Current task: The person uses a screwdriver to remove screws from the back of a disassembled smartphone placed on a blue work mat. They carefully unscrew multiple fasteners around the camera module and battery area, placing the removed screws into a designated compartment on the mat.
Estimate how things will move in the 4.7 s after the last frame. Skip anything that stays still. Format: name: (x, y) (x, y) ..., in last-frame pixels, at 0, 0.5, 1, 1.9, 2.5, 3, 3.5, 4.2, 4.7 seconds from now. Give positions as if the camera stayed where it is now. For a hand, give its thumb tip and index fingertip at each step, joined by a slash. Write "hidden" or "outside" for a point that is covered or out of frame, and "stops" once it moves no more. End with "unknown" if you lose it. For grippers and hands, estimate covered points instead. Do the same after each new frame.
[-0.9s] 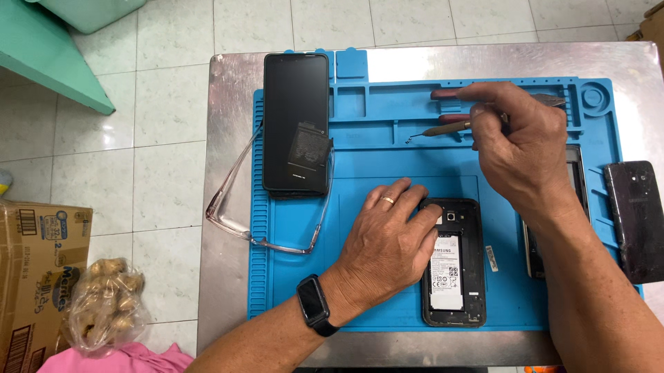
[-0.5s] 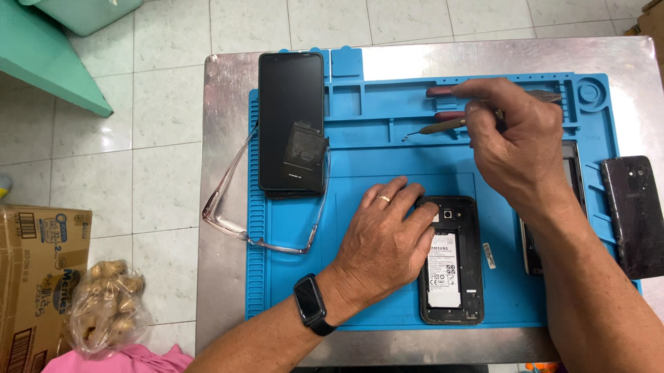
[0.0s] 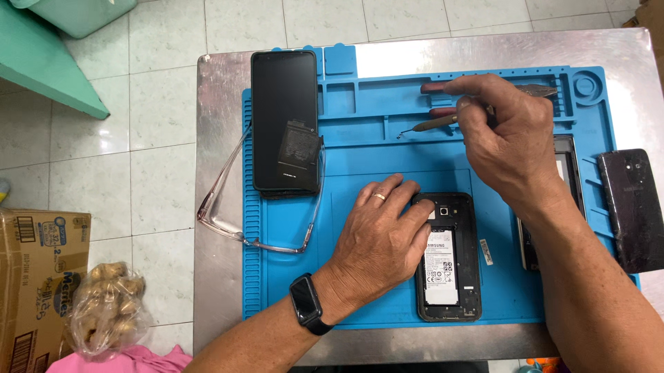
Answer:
brass precision screwdriver: (450, 120) (458, 115) (467, 112) (481, 104) (503, 92) (547, 130) (578, 254) (568, 278) (542, 270)
tiny screw: (399, 136) (409, 128) (416, 125) hidden hidden hidden hidden hidden hidden
left hand: (426, 222)/(429, 206) (427, 222)/(429, 204) (420, 214)/(424, 191) (409, 122)/(410, 121) (396, 120)/(403, 110) (411, 192)/(411, 179) (410, 192)/(412, 183) (413, 193)/(413, 185) (439, 214)/(446, 208)
right hand: (469, 101)/(437, 93) (485, 95)/(459, 87) (495, 87)/(468, 80) (514, 78)/(484, 74) (544, 63)/(513, 54) (590, 108)/(560, 95) (623, 239)/(612, 219) (610, 284)/(605, 254) (582, 280)/(568, 260)

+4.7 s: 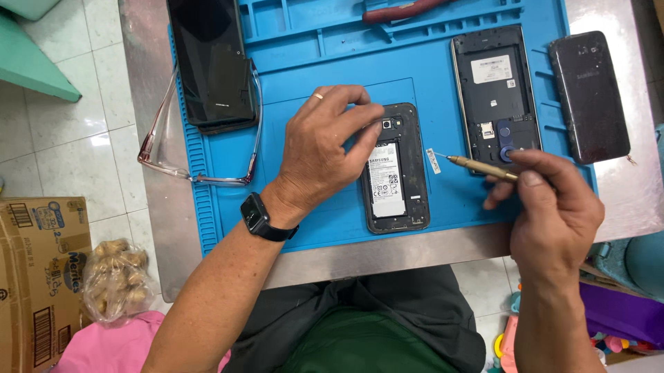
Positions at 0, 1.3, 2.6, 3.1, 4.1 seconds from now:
brass precision screwdriver: (490, 170) (476, 175) (493, 179) (503, 174) (512, 126)
left hand: (375, 120)/(380, 112) (377, 149)/(408, 145) (400, 166)/(419, 161) stops
right hand: (526, 172)/(514, 155) (514, 178)/(499, 164) (530, 178)/(516, 164) (544, 174)/(538, 156) (587, 128)/(581, 100)

